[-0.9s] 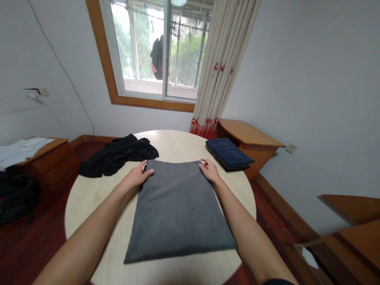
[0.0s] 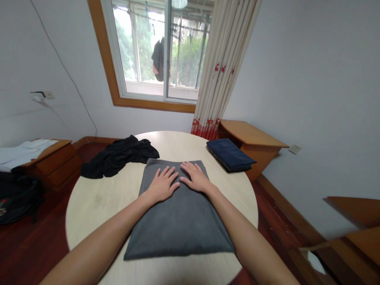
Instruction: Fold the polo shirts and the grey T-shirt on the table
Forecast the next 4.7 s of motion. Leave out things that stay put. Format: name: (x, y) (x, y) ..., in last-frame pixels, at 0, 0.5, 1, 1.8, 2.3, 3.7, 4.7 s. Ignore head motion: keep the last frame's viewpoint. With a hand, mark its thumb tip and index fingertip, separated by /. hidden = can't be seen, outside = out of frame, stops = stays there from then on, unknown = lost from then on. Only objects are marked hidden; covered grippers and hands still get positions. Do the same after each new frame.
grey T-shirt: (178, 208) (178, 208) (178, 208) (178, 208) (178, 208) (178, 208) (178, 181)
left hand: (177, 182)/(177, 173) (163, 171)/(157, 163) (173, 202)/(175, 186) (159, 237)/(162, 212) (176, 208)/(176, 190) (135, 214)/(150, 210) (147, 186)/(145, 179)
right hand: (182, 177)/(182, 165) (193, 171)/(196, 164) (190, 183)/(191, 173) (201, 217)/(199, 199) (183, 204)/(185, 186) (222, 209)/(213, 209) (209, 185)/(210, 178)

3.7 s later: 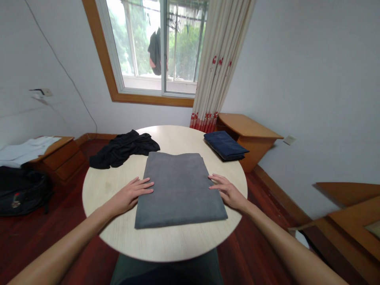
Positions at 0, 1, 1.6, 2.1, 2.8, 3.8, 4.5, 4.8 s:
grey T-shirt: (179, 189) (178, 168) (178, 170) (178, 173) (178, 177) stops
left hand: (142, 196)/(154, 193) (151, 173)/(148, 168) (155, 182)/(155, 167) (152, 182)/(151, 173) (150, 185)/(147, 180) (152, 169)/(148, 163) (153, 162)/(150, 165) (150, 165)/(149, 163)
right hand: (216, 191)/(208, 191) (205, 171)/(206, 166) (205, 175)/(203, 163) (206, 176)/(206, 166) (208, 174)/(207, 170) (202, 163)/(203, 159) (200, 158)/(200, 161) (200, 160)/(201, 160)

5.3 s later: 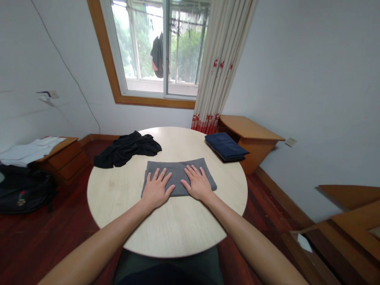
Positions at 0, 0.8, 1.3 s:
left hand: (175, 185)/(172, 173) (167, 171)/(161, 163) (157, 168)/(154, 161)
right hand: (181, 179)/(183, 168) (189, 166)/(191, 160) (195, 177)/(201, 173)

